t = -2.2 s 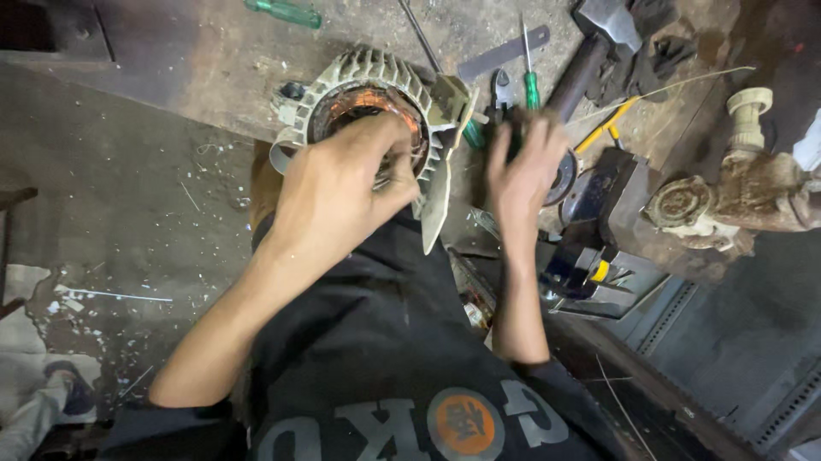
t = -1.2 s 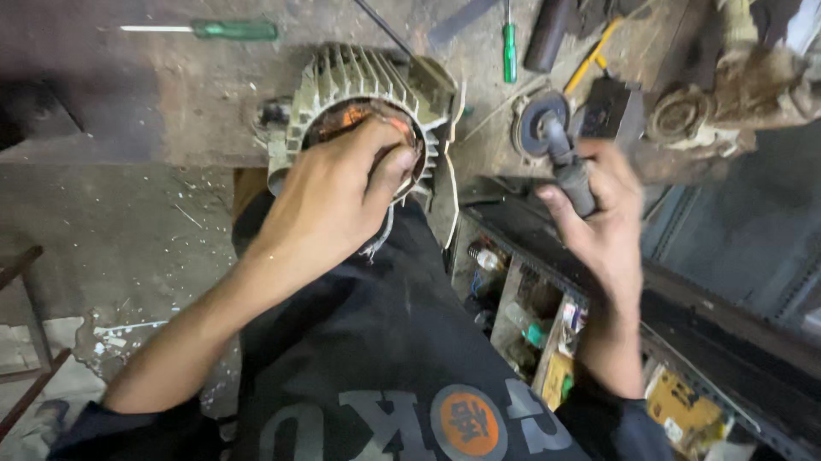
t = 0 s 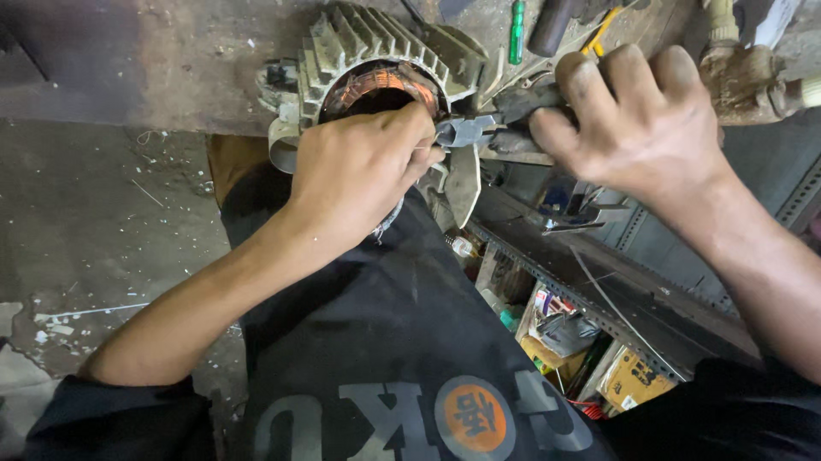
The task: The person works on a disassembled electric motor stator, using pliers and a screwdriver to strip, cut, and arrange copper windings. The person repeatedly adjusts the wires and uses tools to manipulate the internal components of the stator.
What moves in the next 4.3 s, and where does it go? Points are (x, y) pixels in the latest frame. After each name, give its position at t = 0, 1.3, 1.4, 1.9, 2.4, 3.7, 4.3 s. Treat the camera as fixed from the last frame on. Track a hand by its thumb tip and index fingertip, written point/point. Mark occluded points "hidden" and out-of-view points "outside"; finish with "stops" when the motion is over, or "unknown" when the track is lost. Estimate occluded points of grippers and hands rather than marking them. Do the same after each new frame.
grey-handled cutting pliers: (507, 125) (592, 101) (604, 106) (491, 121) (413, 148) (492, 189) (473, 171)
left hand: (433, 157)/(408, 146) (394, 138)/(398, 121) (396, 139)/(403, 113) (361, 139)/(362, 112) (344, 143)/(343, 123) (334, 139)/(334, 137) (323, 152)/(323, 151)
right hand: (565, 117)/(585, 119) (572, 125)/(603, 110) (589, 133)/(626, 117) (559, 132)/(595, 143) (481, 158)/(486, 109) (527, 234)/(549, 190) (517, 217)/(524, 171)

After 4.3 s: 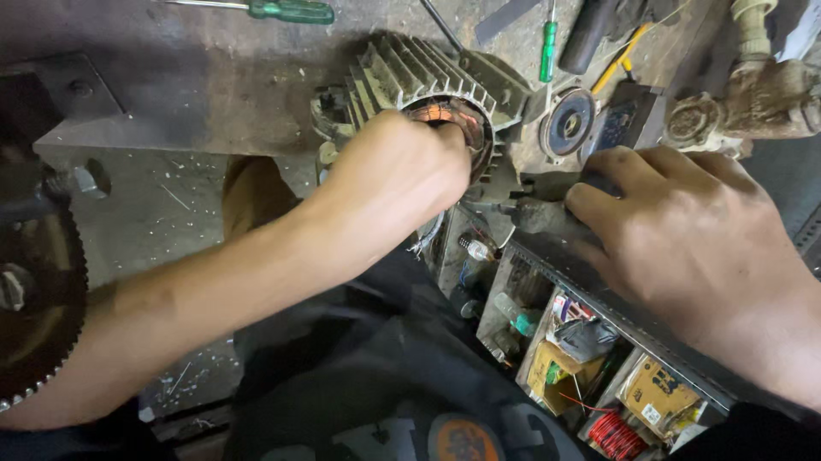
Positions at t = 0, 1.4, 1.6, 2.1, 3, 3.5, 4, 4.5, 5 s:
grey-handled cutting pliers: (545, 202) (495, 194) (514, 190) (524, 205) (495, 195) (486, 193) (483, 202) (551, 252) (593, 227)
left hand: (411, 182)/(411, 181) (377, 168)/(384, 146) (364, 207)/(343, 181) (406, 184)/(409, 182) (403, 182)/(404, 181) (411, 183)/(419, 173) (415, 177)/(424, 166) (254, 257)/(240, 254) (435, 196)/(429, 166)
right hand: (584, 241)/(591, 204) (499, 233)/(535, 210) (522, 232)/(548, 199) (539, 240)/(578, 218) (549, 234)/(547, 206) (550, 236)/(554, 209) (509, 235)/(528, 203) (550, 282)/(584, 252) (592, 257)/(615, 231)

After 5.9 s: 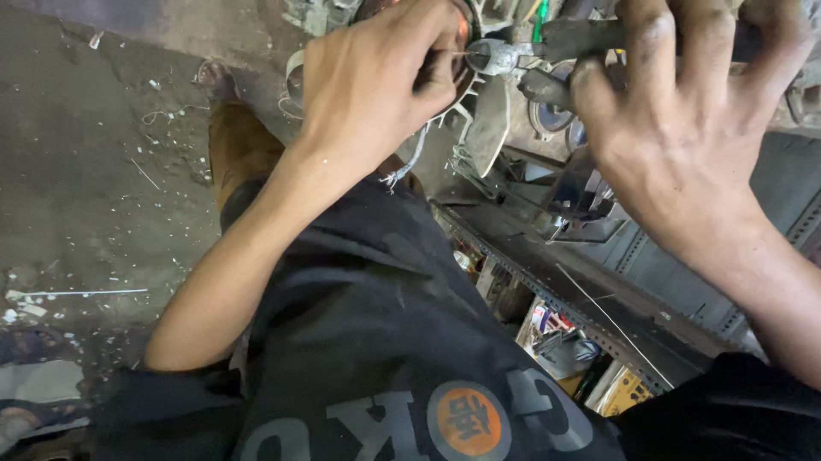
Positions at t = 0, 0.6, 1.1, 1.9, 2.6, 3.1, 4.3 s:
grey-handled cutting pliers: (545, 64) (546, 61) (552, 54) (551, 55) (590, 72) (572, 20) hidden
left hand: (436, 57)/(438, 36) (434, 57)/(439, 36) (440, 60)/(442, 19) (444, 64)/(439, 39) (423, 61)/(434, 27) (240, 199)/(216, 200) (478, 89)/(474, 17)
right hand: (633, 111)/(656, 102) (623, 77)/(644, 74) (603, 89)/(614, 45) (635, 91)/(657, 88) (579, 87)/(620, 73) (578, 48)/(590, 14) (525, 45)/outside

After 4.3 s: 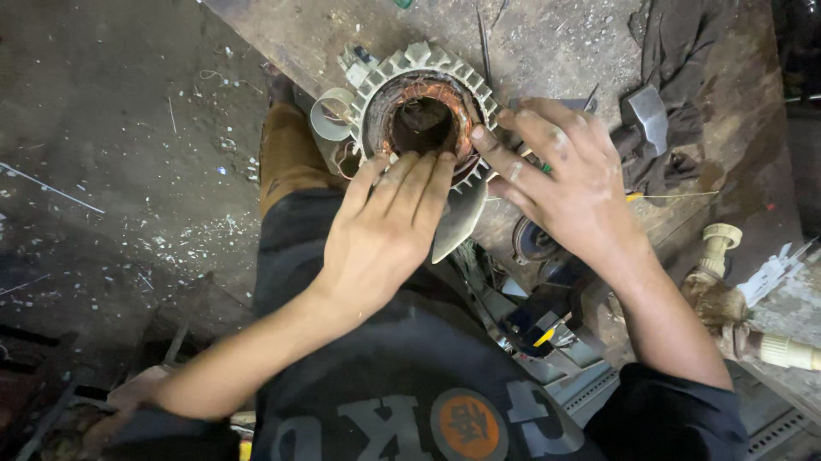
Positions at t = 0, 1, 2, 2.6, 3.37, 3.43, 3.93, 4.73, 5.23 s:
small green-handled screwdriver: (549, 164) (549, 164) (549, 164) (549, 164) (549, 164) (549, 164) (549, 164) (549, 164) (467, 208)
finned motor stator with copper windings: (421, 122) (421, 122) (340, 132) (324, 135) (336, 130) (337, 128) (350, 111) (367, 102) (364, 96)
left hand: (428, 207)/(442, 154) (397, 216)/(414, 159) (281, 130)/(330, 118) (199, 116)/(257, 127) (228, 73)/(233, 38) (228, 74)/(239, 37) (206, 31)/outside (346, 78)/(376, 25) (352, 73)/(386, 25)
right hand: (491, 191)/(475, 138) (501, 176)/(473, 142) (351, 238)/(405, 226) (337, 242)/(383, 227) (325, 257)/(353, 249) (325, 255)/(354, 246) (382, 214)/(420, 197) (447, 173)/(471, 153) unknown

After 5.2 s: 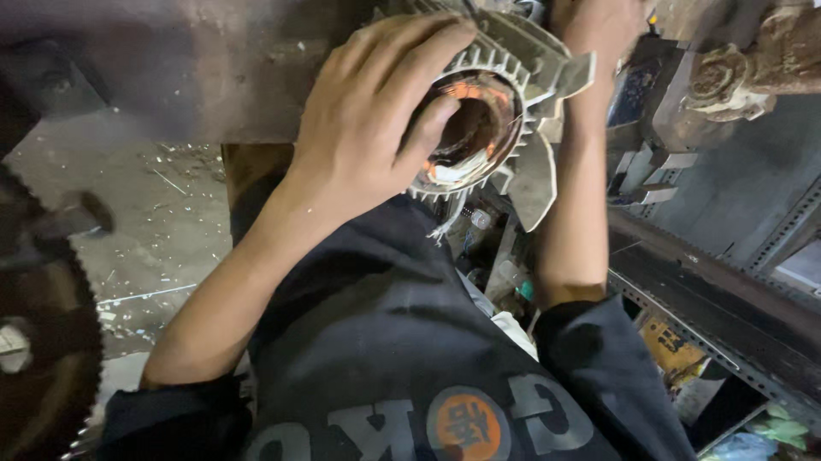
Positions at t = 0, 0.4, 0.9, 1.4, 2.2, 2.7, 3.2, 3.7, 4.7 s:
small green-handled screwdriver: (546, 118) (528, 213) (500, 362) (594, 273) (569, 243) (560, 209) (538, 210) (648, 265) (562, 126)
finned motor stator with copper windings: (455, 109) (453, 122) (441, 134) (441, 134) (450, 121) (448, 119) (443, 121) (438, 107) (438, 107)
left hand: (441, 101)/(450, 37) (440, 107)/(443, 45) (430, 330)/(432, 311) (449, 219)/(462, 181) (459, 187)/(468, 177) (457, 185)/(465, 177) (451, 185)/(455, 178) (461, 243)/(471, 202) (346, 215)/(339, 195)

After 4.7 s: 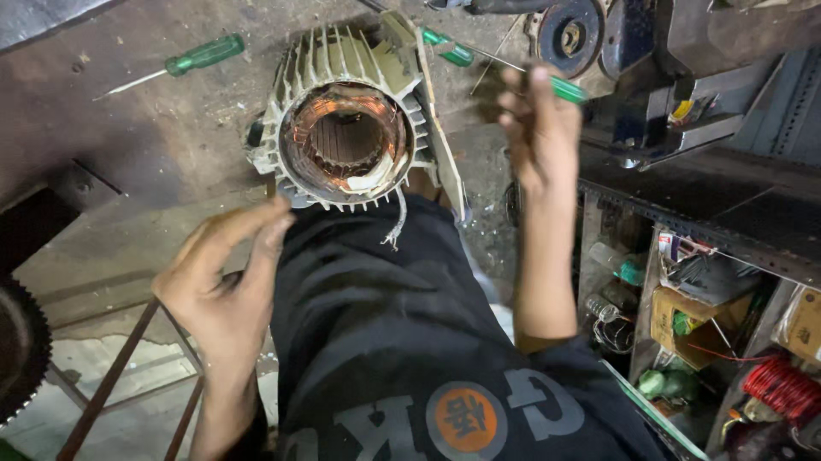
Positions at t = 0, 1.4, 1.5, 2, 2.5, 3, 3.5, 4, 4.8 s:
small green-handled screwdriver: (545, 79) (513, 5) stops
left hand: (279, 230)/(266, 214) (223, 283)/(231, 256) (215, 283)/(236, 279) (509, 281)/(535, 258) (437, 274)/(452, 281) (425, 224)/(410, 224) (500, 216)/(493, 197) (539, 267)/(525, 252) (444, 300)/(434, 288)
right hand: (540, 70)/(528, 69) (697, 3)/outside outside (527, 101)/(525, 69) (507, 189)/(492, 181) (525, 232)/(520, 217) (556, 300)/(548, 297) (624, 270)/(624, 267) (491, 276)/(478, 269)

